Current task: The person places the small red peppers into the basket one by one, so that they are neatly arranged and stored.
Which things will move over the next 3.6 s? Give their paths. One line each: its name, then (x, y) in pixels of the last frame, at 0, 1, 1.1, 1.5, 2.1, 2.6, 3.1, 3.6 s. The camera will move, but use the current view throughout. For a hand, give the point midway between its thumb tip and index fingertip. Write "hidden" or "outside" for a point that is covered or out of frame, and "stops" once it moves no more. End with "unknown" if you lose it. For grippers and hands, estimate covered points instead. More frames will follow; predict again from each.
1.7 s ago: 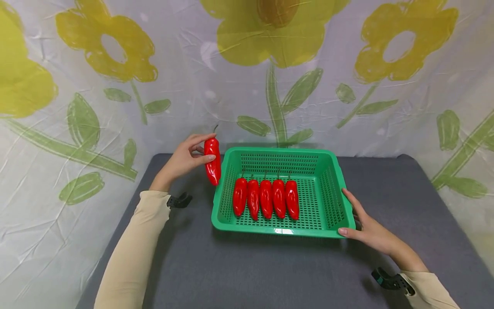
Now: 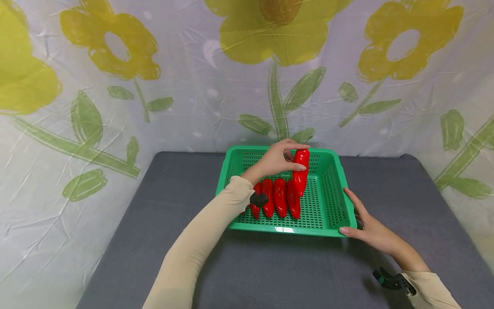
small red pepper: (300, 172) (311, 191) (311, 192) (309, 196) (307, 198) (307, 198) (306, 198) hidden
left hand: (302, 157) (312, 178) (312, 179) (311, 183) (309, 186) stops

